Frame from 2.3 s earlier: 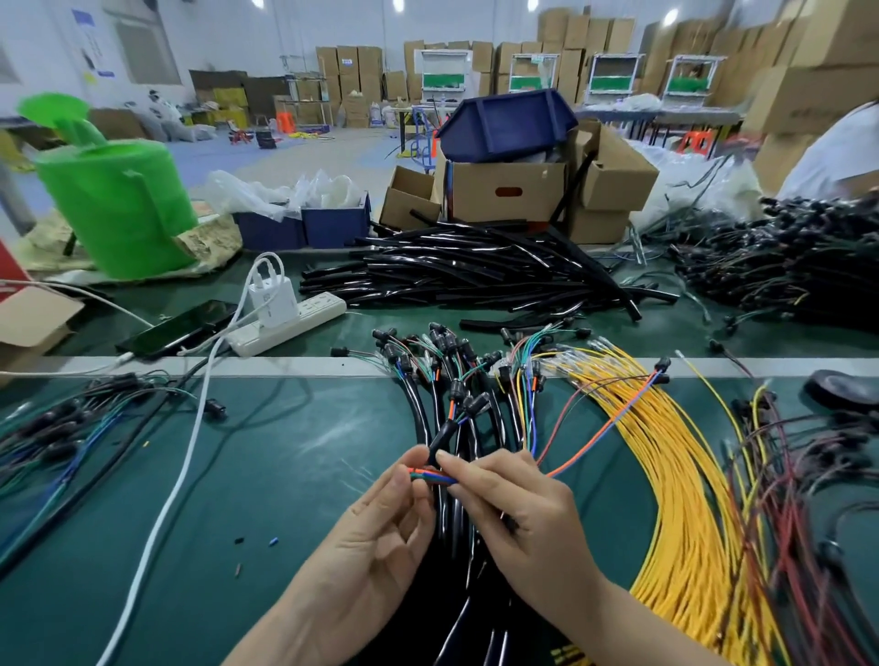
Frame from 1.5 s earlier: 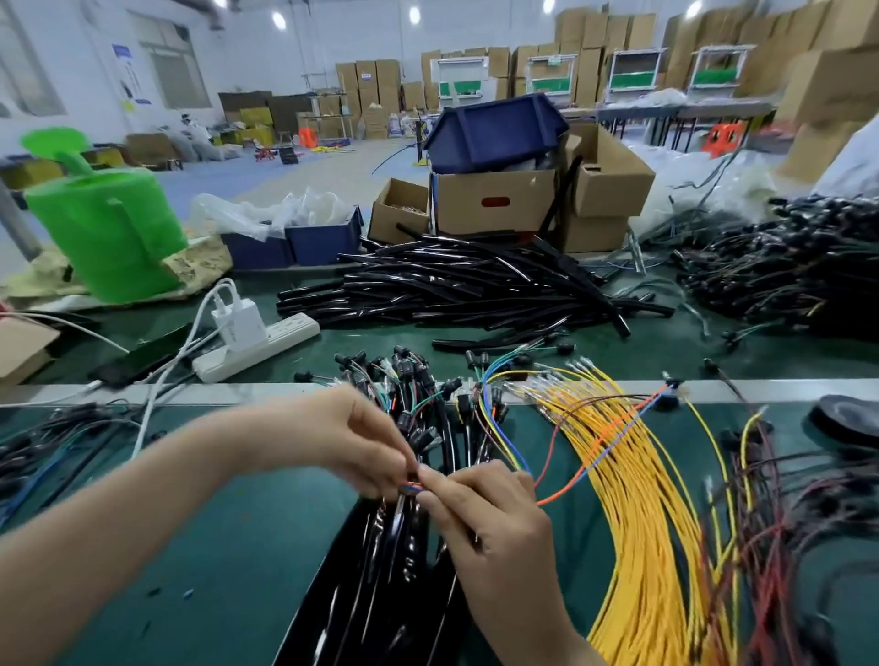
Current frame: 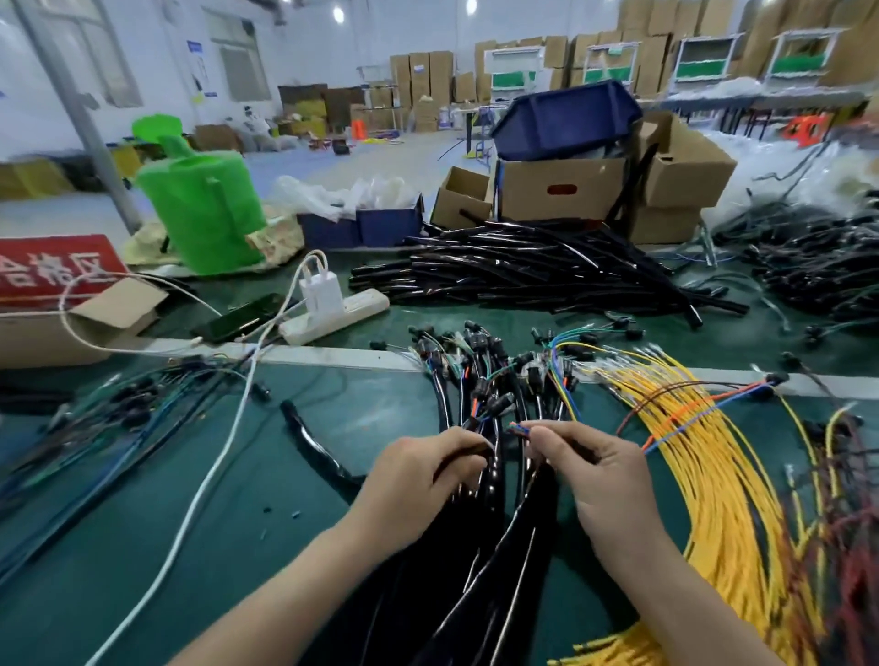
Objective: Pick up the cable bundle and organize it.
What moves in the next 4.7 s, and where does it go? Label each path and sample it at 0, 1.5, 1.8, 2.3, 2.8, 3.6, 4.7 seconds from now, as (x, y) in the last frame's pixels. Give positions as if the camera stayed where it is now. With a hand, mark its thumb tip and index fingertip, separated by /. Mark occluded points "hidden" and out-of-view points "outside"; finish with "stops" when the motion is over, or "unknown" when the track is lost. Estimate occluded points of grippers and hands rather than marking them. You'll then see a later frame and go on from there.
multicolored cable bundle: (597, 439) (598, 468) (595, 474) (573, 482) (569, 430) (491, 271) (555, 395)
black cable sleeve: (350, 483) (364, 473) (363, 485) (376, 496) (365, 477) (424, 281) (474, 392)
left hand: (480, 457)/(488, 448) (493, 484)/(495, 472) (492, 489)/(503, 473) (507, 503)/(505, 496) (495, 444)/(491, 442) (423, 279)/(428, 318) (468, 390)/(457, 447)
right hand: (527, 434)/(518, 430) (503, 471)/(501, 469) (498, 480)/(499, 482) (513, 488)/(488, 473) (515, 393)/(567, 443) (485, 199)/(554, 287) (540, 423)/(568, 440)

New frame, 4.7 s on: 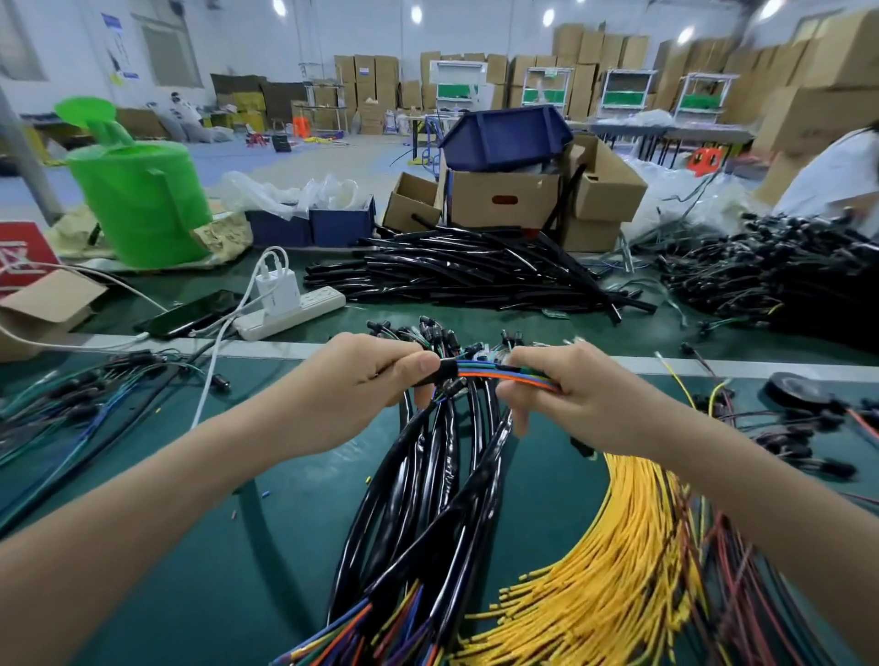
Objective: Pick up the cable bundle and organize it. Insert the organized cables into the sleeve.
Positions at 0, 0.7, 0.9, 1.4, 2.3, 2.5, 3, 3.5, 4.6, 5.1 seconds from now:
multicolored cable bundle: (501, 373) (523, 415) (525, 418) (536, 430) (432, 418) (450, 441) (420, 525) stops
black cable sleeve: (433, 371) (495, 415) (505, 418) (477, 433) (432, 418) (449, 441) (431, 513) stops
green and blue wires with connectors: hidden hidden hidden hidden hidden hidden hidden outside (26, 260) outside
left hand: (438, 352)/(426, 404) (512, 386)/(482, 429) (510, 390)/(479, 432) (472, 442)/(430, 449) (274, 491)/(281, 510) (305, 525)/(300, 552) (149, 435)/(124, 401) (84, 442)/(70, 456) outside/(25, 244) outside
right hand: (492, 386)/(513, 401) (471, 456)/(506, 407) (468, 448)/(468, 377) (503, 441)/(526, 407) (567, 364)/(588, 356) (550, 326)/(541, 316) (448, 421)/(451, 381) (431, 433)/(435, 386) stops

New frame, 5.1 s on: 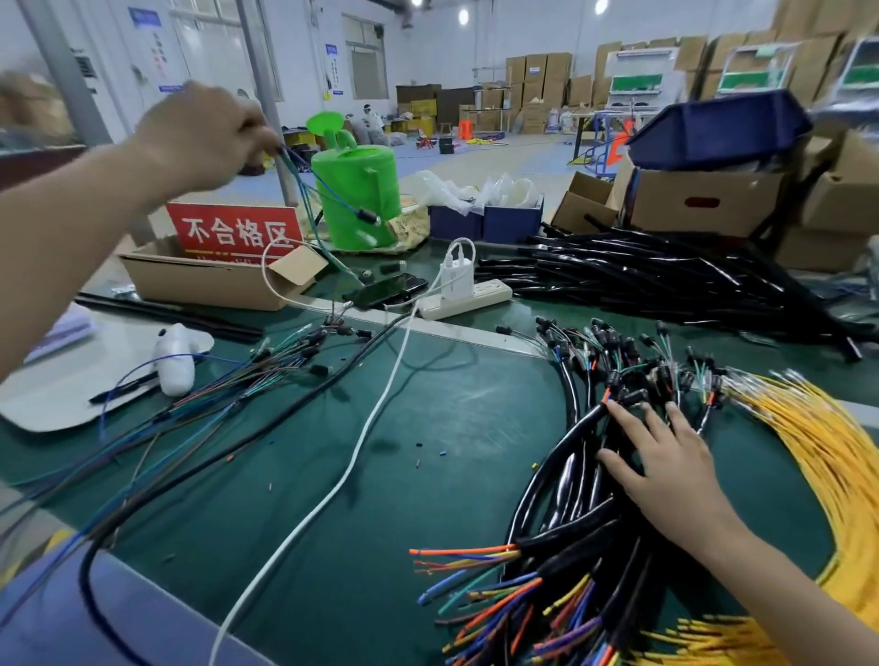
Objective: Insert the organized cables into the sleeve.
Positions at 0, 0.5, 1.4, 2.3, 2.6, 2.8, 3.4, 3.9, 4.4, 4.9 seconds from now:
green and blue wires with connectors: (291, 165) (383, 203) (334, 401) (360, 275) (315, 102) (357, 113) (497, 353) (575, 380) (660, 382) (624, 403)
left hand: (274, 135)/(265, 143) (372, 190)/(372, 209) (364, 375)/(358, 375) (380, 228)/(378, 221) (315, 5)/(314, 7) (384, 35)/(381, 38) (410, 386)/(417, 300) (303, 332)/(303, 315) (326, 341)/(331, 342) (347, 377)/(403, 345)
right hand: (600, 442)/(611, 390) (600, 444)/(610, 390) (600, 442)/(611, 389) (603, 447)/(613, 396) (602, 443)/(614, 391) (594, 451)/(608, 396) (522, 280)/(501, 301) (577, 330)/(574, 335) (737, 274)/(701, 285) (649, 327)/(639, 339)

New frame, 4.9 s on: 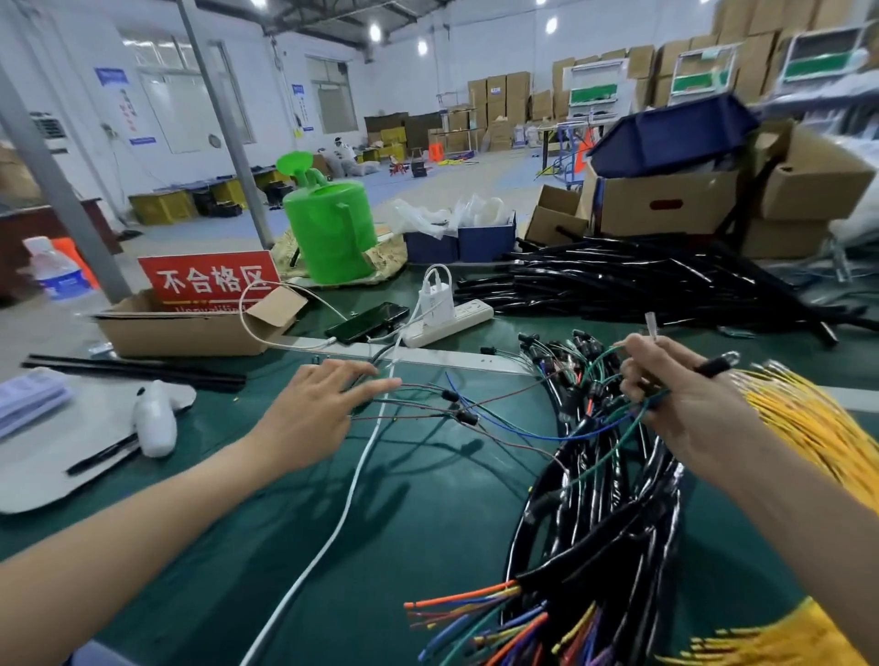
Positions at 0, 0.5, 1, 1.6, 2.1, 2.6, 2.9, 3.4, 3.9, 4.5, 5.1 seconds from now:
green and blue wires with connectors: (611, 419) (596, 443) (543, 446) (417, 428) (653, 282) (729, 271) (683, 293) (650, 361) (580, 358) (586, 419) (564, 466)
left hand: (335, 417)/(388, 379) (347, 393)/(396, 387) (351, 359)/(373, 361) (335, 351)/(344, 358) (340, 427)/(336, 389) (375, 327)/(376, 279) (705, 360)/(667, 229) (618, 366)/(633, 373) (542, 371)/(565, 383) (509, 408)/(515, 408) (475, 468)/(493, 463)
right hand: (626, 340)/(618, 352) (612, 367)/(623, 383) (541, 376)/(547, 390) (399, 429)/(412, 449) (656, 222)/(634, 229) (775, 146)/(703, 192) (706, 191)/(640, 267) (710, 334)/(647, 388) (691, 402)/(644, 391) (722, 395)/(687, 449) (671, 470)/(678, 487)

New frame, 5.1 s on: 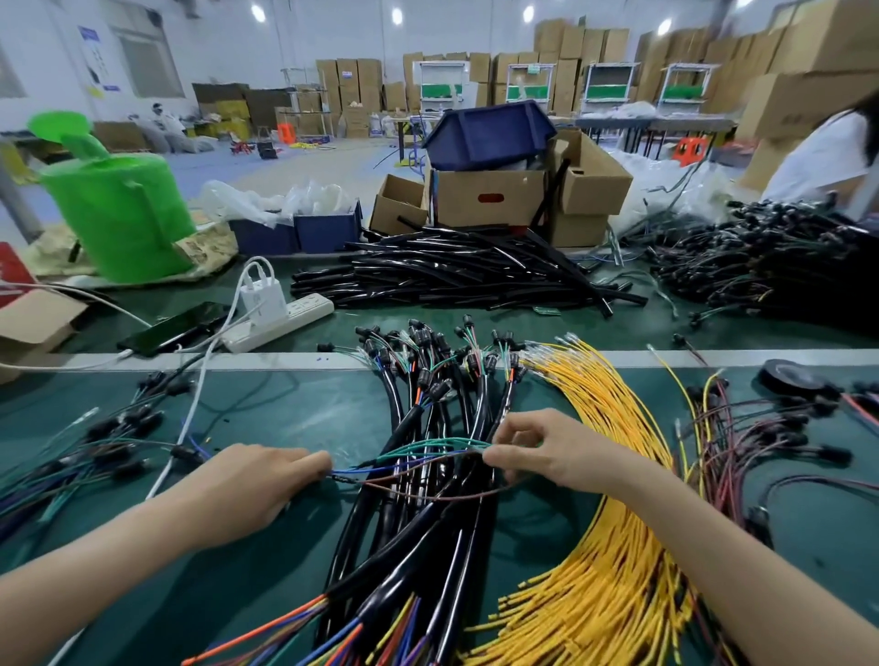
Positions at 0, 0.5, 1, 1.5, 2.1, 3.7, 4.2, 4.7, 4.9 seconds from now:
green and blue wires with connectors: (391, 460) (361, 401) (416, 408) (459, 417) hidden hidden hidden (458, 405) (459, 411)
single yellow wire: hidden hidden (622, 388) (633, 328) hidden hidden hidden (451, 409) (454, 410)
right hand: (478, 446)/(491, 459) (496, 349)/(478, 354) (567, 343)/(579, 350) (615, 275)/(618, 281) unknown

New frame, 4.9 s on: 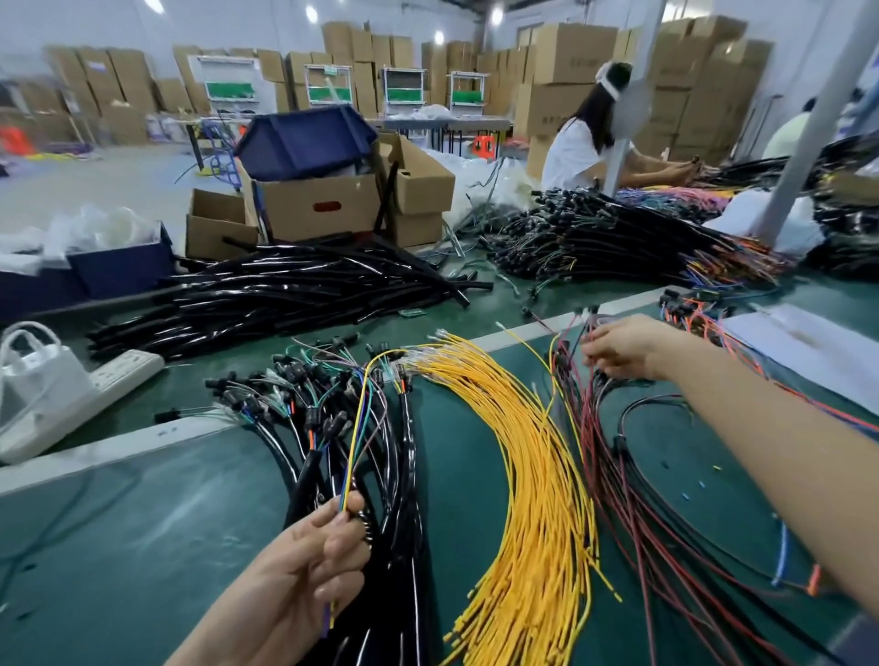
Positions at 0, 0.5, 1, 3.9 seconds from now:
red and black wire with connector: (588, 419) (594, 421) (531, 326) (373, 428)
left hand: (359, 523)/(370, 504) (349, 531)/(356, 507) (363, 507)/(368, 506) (357, 503)/(386, 500)
right hand: (586, 356)/(583, 353) (600, 365)/(580, 346) (469, 220)/(437, 231) (441, 210)/(432, 214)

